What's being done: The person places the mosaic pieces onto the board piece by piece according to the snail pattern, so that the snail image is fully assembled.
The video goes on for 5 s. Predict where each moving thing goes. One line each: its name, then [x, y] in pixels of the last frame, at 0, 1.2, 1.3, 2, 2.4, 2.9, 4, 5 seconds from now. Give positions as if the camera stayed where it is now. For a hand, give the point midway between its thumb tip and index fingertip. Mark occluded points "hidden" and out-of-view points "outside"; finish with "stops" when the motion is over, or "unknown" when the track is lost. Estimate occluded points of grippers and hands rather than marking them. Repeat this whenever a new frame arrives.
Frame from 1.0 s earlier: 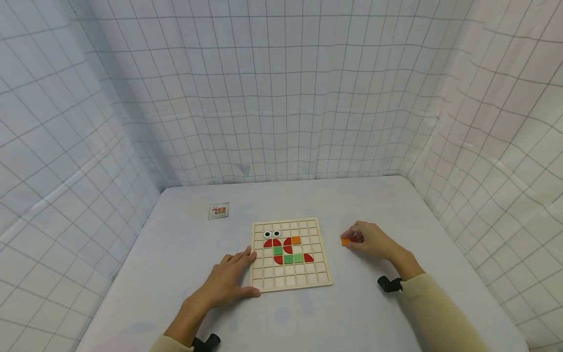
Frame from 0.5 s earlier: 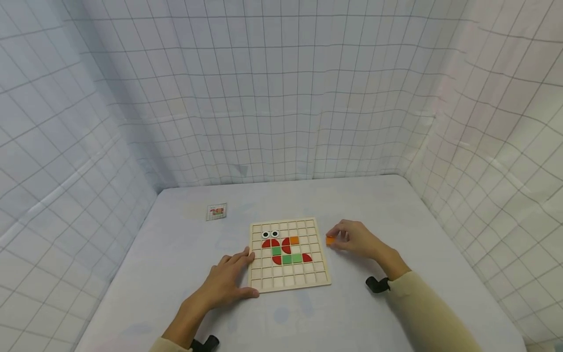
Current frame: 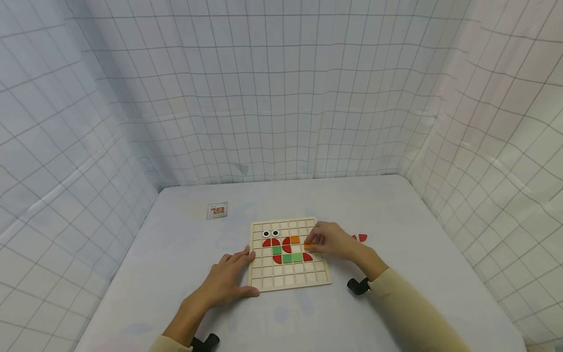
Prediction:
orange square mosaic piece: [308, 246] [297, 248] stops
red quarter-circle mosaic piece: [355, 237] [355, 237] [355, 237] [353, 237] [352, 237] [351, 235] [306, 236] [304, 239]
right hand: [298, 248] [293, 247] [299, 246] [335, 237] [341, 238] [339, 238] [296, 235] [295, 240]

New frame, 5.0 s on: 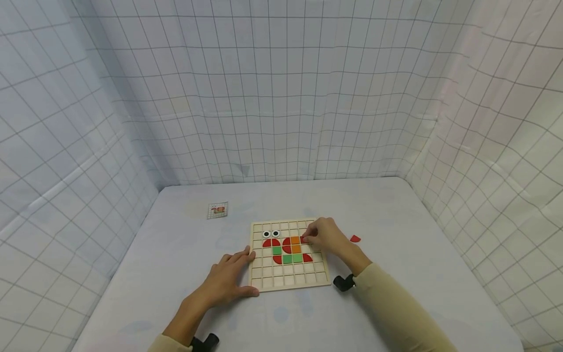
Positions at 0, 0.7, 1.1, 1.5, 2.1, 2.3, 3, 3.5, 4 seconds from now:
red quarter-circle mosaic piece: [355, 239] [355, 239] [355, 239] [355, 239] [354, 237] [355, 237] [349, 236] [325, 239] [309, 244]
right hand: [295, 240] [302, 237] [322, 235] [339, 238] [342, 240] [342, 239] [339, 235] [316, 239] [300, 247]

